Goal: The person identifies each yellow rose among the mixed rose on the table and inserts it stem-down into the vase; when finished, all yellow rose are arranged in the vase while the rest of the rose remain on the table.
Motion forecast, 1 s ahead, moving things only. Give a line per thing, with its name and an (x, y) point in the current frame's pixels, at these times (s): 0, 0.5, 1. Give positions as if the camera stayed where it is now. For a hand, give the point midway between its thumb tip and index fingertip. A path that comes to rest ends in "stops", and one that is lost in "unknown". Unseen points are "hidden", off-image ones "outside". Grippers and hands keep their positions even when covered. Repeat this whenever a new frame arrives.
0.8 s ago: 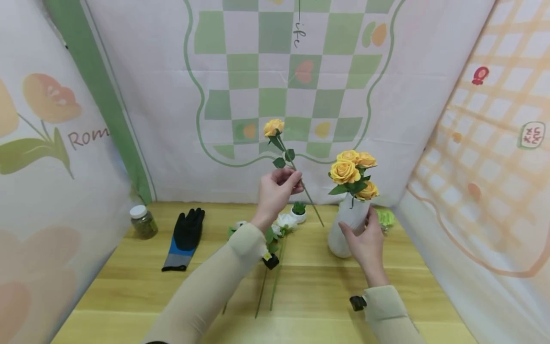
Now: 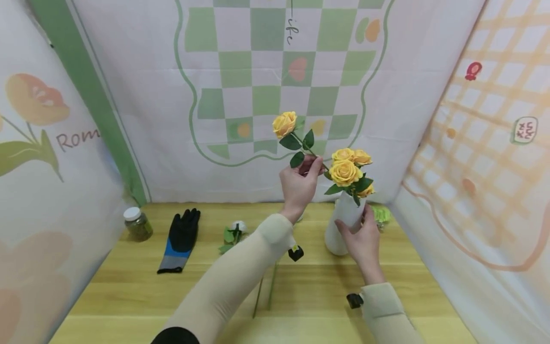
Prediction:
yellow rose with leafy stem: (303, 146) (321, 158) (333, 168)
left hand: (334, 160) (344, 172) (350, 186)

